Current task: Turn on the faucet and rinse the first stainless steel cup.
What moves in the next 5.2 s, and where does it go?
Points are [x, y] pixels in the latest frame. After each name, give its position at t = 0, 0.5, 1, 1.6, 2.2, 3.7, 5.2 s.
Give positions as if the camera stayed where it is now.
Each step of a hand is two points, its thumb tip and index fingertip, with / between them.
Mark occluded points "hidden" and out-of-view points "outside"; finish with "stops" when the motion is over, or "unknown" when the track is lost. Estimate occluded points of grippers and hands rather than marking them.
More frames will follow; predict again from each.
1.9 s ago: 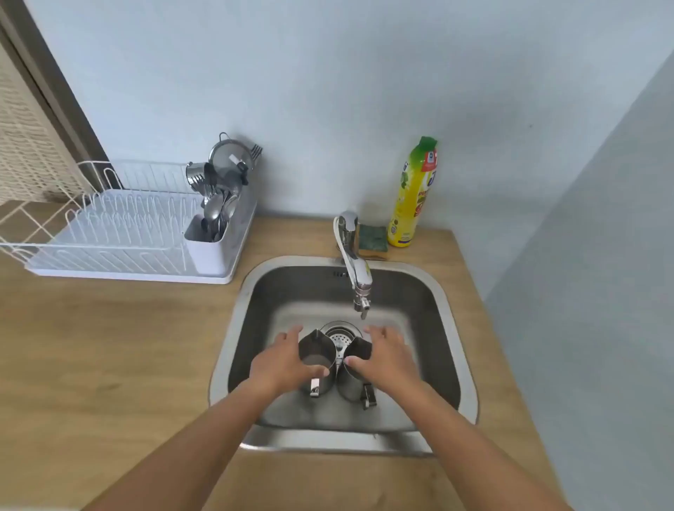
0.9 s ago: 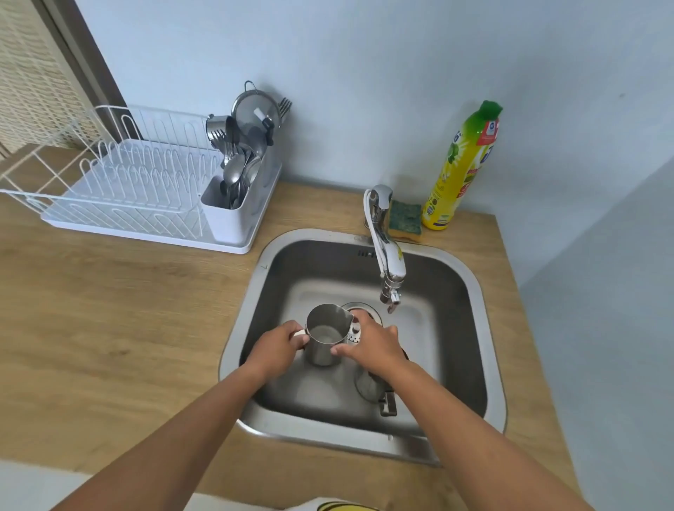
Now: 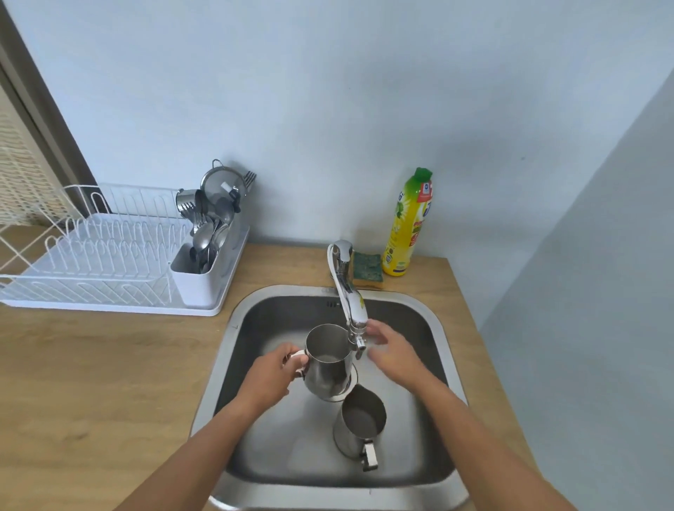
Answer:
stainless steel cup with handle: [329, 362] [332, 360] [334, 359] [336, 360] [336, 364] [350, 382] [340, 386]
stainless steel cup with handle: [359, 424] [359, 424] [359, 424] [359, 424] [360, 418] [390, 344] [390, 344]
left hand: [301, 355]/[302, 362] [305, 351]/[308, 355] [312, 351]/[313, 358] [314, 353]/[315, 358] [312, 360]/[312, 367] [318, 374]/[321, 382] [315, 355]/[312, 362]
right hand: [367, 351]/[362, 323] [341, 261]/[340, 240] [345, 260]/[339, 240] [346, 258]/[339, 245] [354, 436]/[378, 381] [345, 395]/[356, 364] [344, 375]/[354, 368]

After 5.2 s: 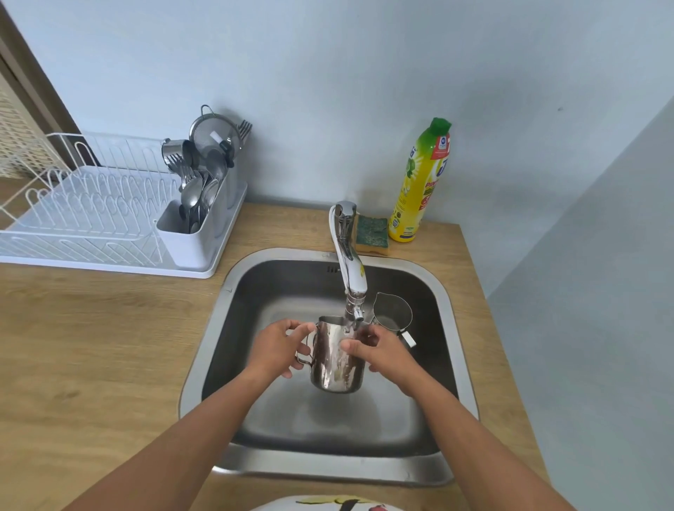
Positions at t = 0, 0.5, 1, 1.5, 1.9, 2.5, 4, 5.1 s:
stainless steel cup with handle: [337, 355] [335, 358] [338, 357] [351, 348] [352, 326] [317, 353] [332, 343] [346, 345]
left hand: [312, 323]/[308, 329] [298, 330]/[300, 343] [303, 334]/[306, 345] [320, 358]/[324, 357] [317, 346]/[322, 339] [285, 322]/[293, 325] [292, 335]/[298, 338] [307, 335]/[313, 337]
right hand: [341, 345]/[352, 337] [338, 321]/[346, 346] [336, 330]/[347, 350] [342, 366]/[364, 319] [346, 353]/[361, 304] [318, 357]/[336, 334] [329, 356]/[343, 314] [345, 351]/[357, 313]

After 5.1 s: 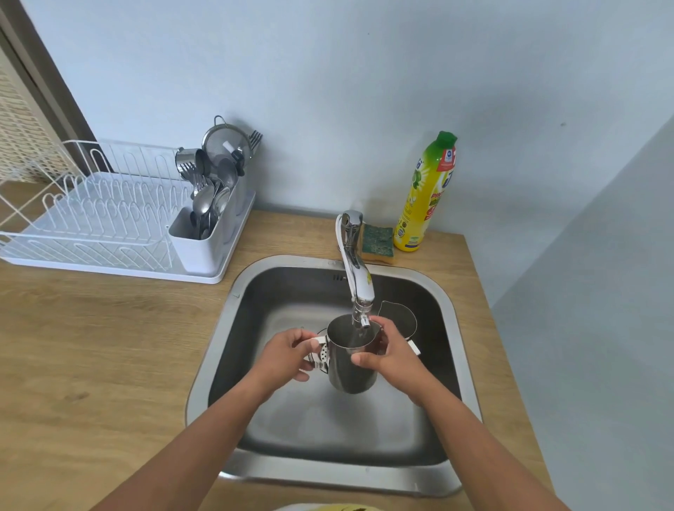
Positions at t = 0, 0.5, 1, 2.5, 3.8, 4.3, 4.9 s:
stainless steel cup with handle: [352, 353] [352, 356] [352, 361] [361, 339] [365, 363] [359, 333] [344, 357]
left hand: [313, 342]/[319, 344] [314, 336]/[321, 340] [312, 332]/[319, 343] [330, 351]/[332, 349] [326, 351]/[331, 354] [324, 335]/[324, 334] [314, 336]/[314, 341]
right hand: [351, 359]/[363, 321] [352, 352]/[363, 320] [354, 335]/[362, 336] [353, 371]/[371, 312] [351, 377]/[373, 325] [352, 365]/[369, 313] [348, 370]/[356, 326]

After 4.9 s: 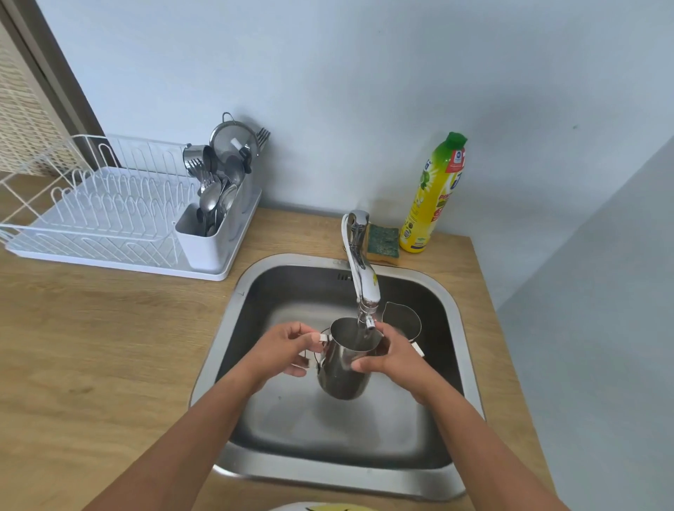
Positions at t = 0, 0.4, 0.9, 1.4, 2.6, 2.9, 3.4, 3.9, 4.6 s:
stainless steel cup with handle: [348, 358] [353, 363] [348, 357] [348, 363] [371, 372] [378, 358] [363, 327] [325, 352] [355, 358]
left hand: [319, 336]/[318, 341] [323, 337]/[324, 343] [317, 334]/[319, 339] [315, 332]/[315, 344] [333, 354]/[339, 367] [339, 353]/[345, 354] [326, 337]/[331, 333] [304, 316]/[306, 324] [319, 331]/[321, 339]
right hand: [352, 371]/[361, 327] [358, 367]/[365, 328] [351, 363]/[368, 329] [351, 336]/[360, 338] [349, 355]/[378, 328] [358, 356]/[383, 309] [356, 355]/[376, 304] [329, 365]/[348, 338] [353, 353]/[366, 332]

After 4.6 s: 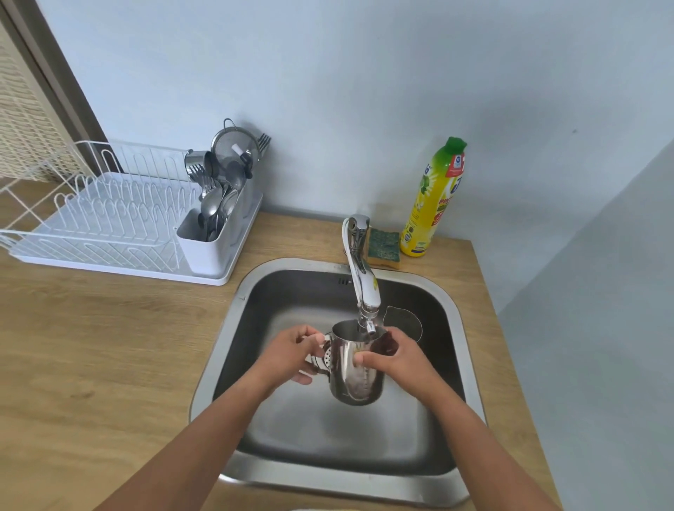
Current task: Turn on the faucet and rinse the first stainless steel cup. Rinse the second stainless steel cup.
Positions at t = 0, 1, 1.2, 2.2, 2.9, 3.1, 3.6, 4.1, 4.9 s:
stainless steel cup with handle: [356, 362] [360, 368] [355, 360] [350, 370] [347, 378] [347, 382] [312, 366] [298, 314] [298, 322]
stainless steel cup with handle: [401, 327] [401, 327] [401, 327] [401, 327] [401, 327] [401, 327] [401, 327] [398, 334] [390, 339]
left hand: [319, 336]/[321, 344] [323, 340]/[325, 348] [319, 337]/[321, 345] [317, 335]/[317, 340] [317, 349]/[312, 362] [317, 355]/[311, 369] [288, 344]/[286, 352] [280, 320]/[279, 325] [288, 329]/[265, 310]
right hand: [354, 358]/[366, 337] [358, 356]/[367, 337] [353, 355]/[363, 334] [352, 346]/[362, 347] [356, 336]/[358, 375] [354, 338]/[357, 379] [353, 358]/[362, 360] [408, 346]/[432, 343] [403, 357]/[396, 361]

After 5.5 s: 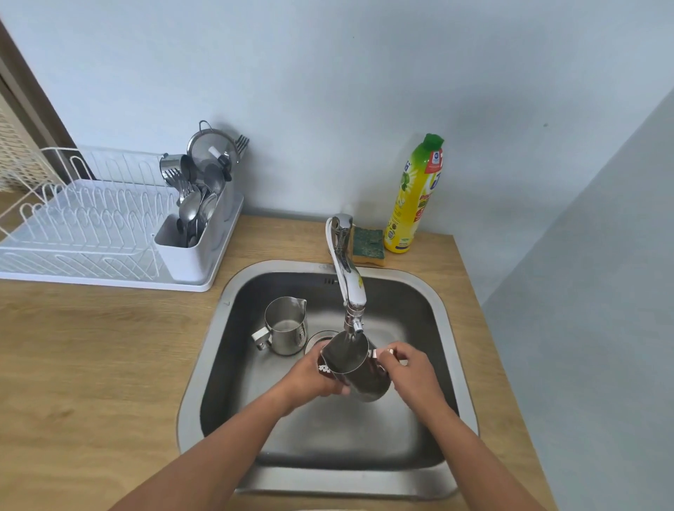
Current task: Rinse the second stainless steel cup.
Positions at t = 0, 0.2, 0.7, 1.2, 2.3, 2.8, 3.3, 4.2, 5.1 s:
stainless steel cup with handle: [355, 366] [361, 354] [333, 369] [343, 367] [341, 380] [344, 383] [350, 350] [316, 359] [356, 352]
left hand: [348, 396]/[345, 348] [353, 388]/[351, 340] [332, 378]/[331, 336] [340, 384]/[336, 341] [339, 337]/[337, 371] [334, 400]/[332, 360] [344, 381]/[341, 326] [332, 358]/[315, 321] [347, 384]/[347, 331]
right hand: [377, 351]/[378, 363] [392, 353]/[389, 362] [371, 353]/[366, 364] [379, 351]/[373, 361] [377, 355]/[380, 371] [364, 355]/[367, 361] [376, 350]/[380, 355] [353, 351]/[347, 358] [383, 350]/[392, 356]

